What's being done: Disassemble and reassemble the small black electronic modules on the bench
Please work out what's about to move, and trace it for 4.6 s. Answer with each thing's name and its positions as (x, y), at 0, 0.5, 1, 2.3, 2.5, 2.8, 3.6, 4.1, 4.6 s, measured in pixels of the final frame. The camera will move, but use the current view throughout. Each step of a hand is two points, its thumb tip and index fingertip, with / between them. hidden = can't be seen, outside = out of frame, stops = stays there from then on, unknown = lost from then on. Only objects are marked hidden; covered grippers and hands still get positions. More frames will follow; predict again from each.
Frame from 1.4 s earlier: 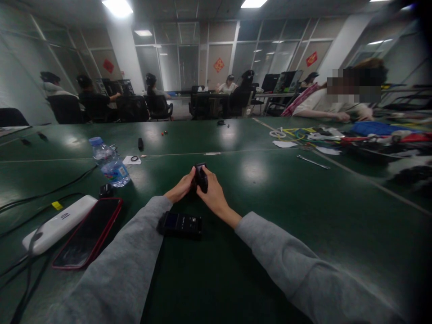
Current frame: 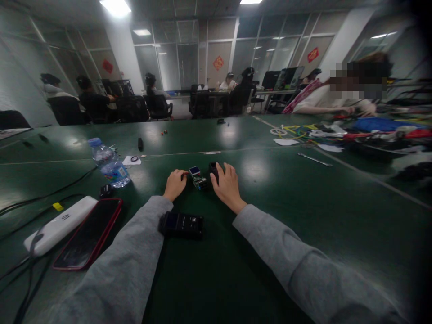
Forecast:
black plastic module casing: (215, 172) (217, 174) (217, 174) (217, 174) (216, 173) (208, 174) stops
green circuit board with small screen: (198, 177) (192, 173) (194, 175) (194, 175) (194, 175) (194, 173) (185, 175) stops
black plastic module casing: (184, 225) (184, 225) (179, 218) (241, 168) (245, 171) (245, 171) (239, 168) (232, 170) (246, 169)
left hand: (186, 176)/(189, 175) (183, 175)/(187, 170) (181, 173)/(184, 169) (184, 178)/(186, 182) (188, 179)/(189, 173) (199, 189)/(199, 179) (193, 184)/(185, 176) (191, 188)/(188, 177) (178, 176)/(181, 175)
right hand: (212, 176)/(215, 164) (191, 185)/(192, 170) (183, 229)/(178, 202) (238, 170)/(247, 157) (221, 174)/(222, 161) (207, 180)/(205, 169) (229, 175)/(231, 162) (231, 179)/(230, 166) (248, 175)/(250, 165)

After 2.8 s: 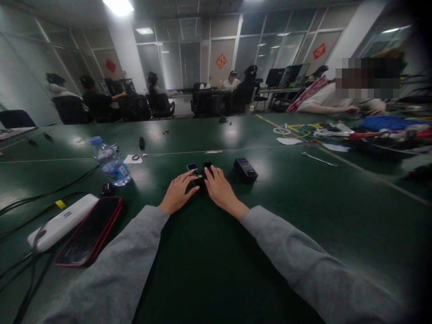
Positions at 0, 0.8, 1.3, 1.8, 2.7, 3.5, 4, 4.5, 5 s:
green circuit board with small screen: (194, 172) (185, 174) stops
black plastic module casing: (246, 170) (239, 168) (232, 169) (247, 169) (249, 170) (255, 171) (299, 184) (422, 221) (422, 221)
left hand: (199, 188)/(199, 178) (193, 183)/(185, 175) (191, 187)/(188, 176) (178, 175)/(181, 174) stops
right hand: (207, 179)/(205, 168) (229, 174)/(231, 161) (231, 178)/(231, 165) (249, 174)/(251, 164) (259, 168)/(256, 166) (255, 173)/(264, 165) unknown

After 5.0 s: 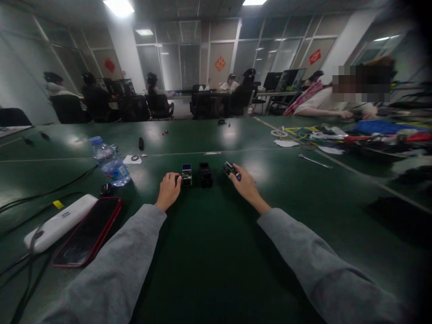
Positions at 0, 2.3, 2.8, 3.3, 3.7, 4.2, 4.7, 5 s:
black plastic module casing: (402, 217) hidden hidden (332, 202) (216, 200) (197, 209) (201, 208) (201, 208)
green circuit board with small screen: (231, 172) hidden hidden (334, 196) hidden hidden hidden hidden

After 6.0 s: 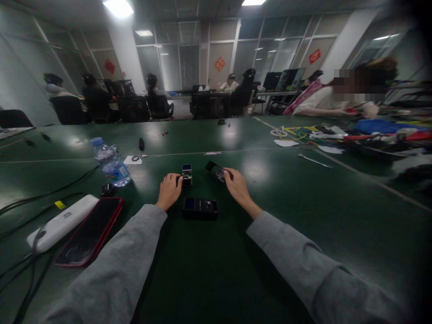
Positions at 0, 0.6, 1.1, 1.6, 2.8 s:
black plastic module casing: (217, 172) (289, 188) (395, 218) stops
green circuit board with small screen: (187, 175) (187, 175) (187, 175) (187, 175) (207, 173)
left hand: (182, 178)/(180, 177) (182, 178)/(181, 177) (181, 178)/(181, 177) (182, 178)/(181, 177) (188, 185)/(191, 181)
right hand: (226, 171)/(223, 170) (292, 199)/(291, 184) unknown

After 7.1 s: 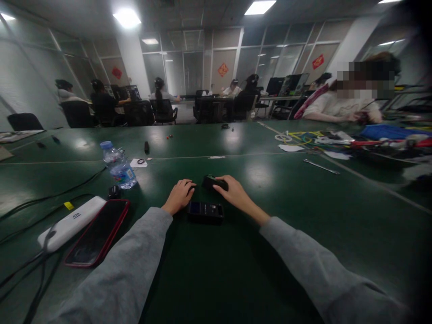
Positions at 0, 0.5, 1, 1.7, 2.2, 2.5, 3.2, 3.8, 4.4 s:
black plastic module casing: (215, 184) (200, 185) (206, 180) (234, 175) (234, 175) (236, 171) (238, 170) (216, 172) (218, 173)
green circuit board with small screen: (215, 180) hidden hidden hidden hidden hidden hidden (238, 172) (238, 172)
black plastic module casing: (206, 212) (206, 212) (206, 212) (201, 201) (189, 173) stops
left hand: (193, 189)/(196, 185) (198, 189)/(194, 180) (192, 181)/(192, 176) (196, 201)/(208, 197) (196, 178)/(186, 165) (200, 186)/(194, 170) (177, 180)/(177, 174) (177, 180)/(176, 174) (164, 179)/(168, 174)
right hand: (216, 185)/(216, 180) (202, 186)/(205, 181) (210, 178)/(212, 179) (236, 182)/(237, 169) (236, 182)/(240, 168) (235, 179)/(240, 168) (237, 178)/(240, 165) (213, 180)/(218, 167) (186, 185)/(188, 170)

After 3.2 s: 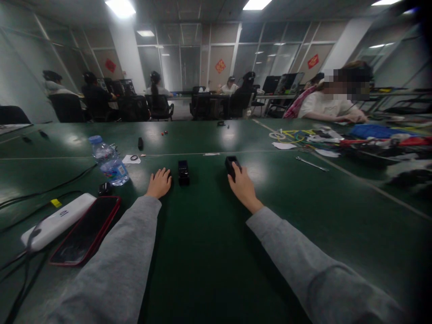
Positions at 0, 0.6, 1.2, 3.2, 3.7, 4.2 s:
black plastic module casing: (232, 167) (210, 169) stops
green circuit board with small screen: hidden (232, 169) (232, 169) (237, 170) (296, 191) outside
black plastic module casing: (184, 173) (184, 173) (184, 170) (165, 174) stops
left hand: (171, 177)/(171, 171) (171, 177)/(170, 171) (158, 176)/(162, 171) (155, 170)/(156, 163) (158, 173)/(160, 168) (158, 174)/(161, 169)
right hand: (230, 174)/(234, 161) (207, 176)/(213, 164) (180, 181)/(181, 166) (240, 178)/(240, 167) unknown

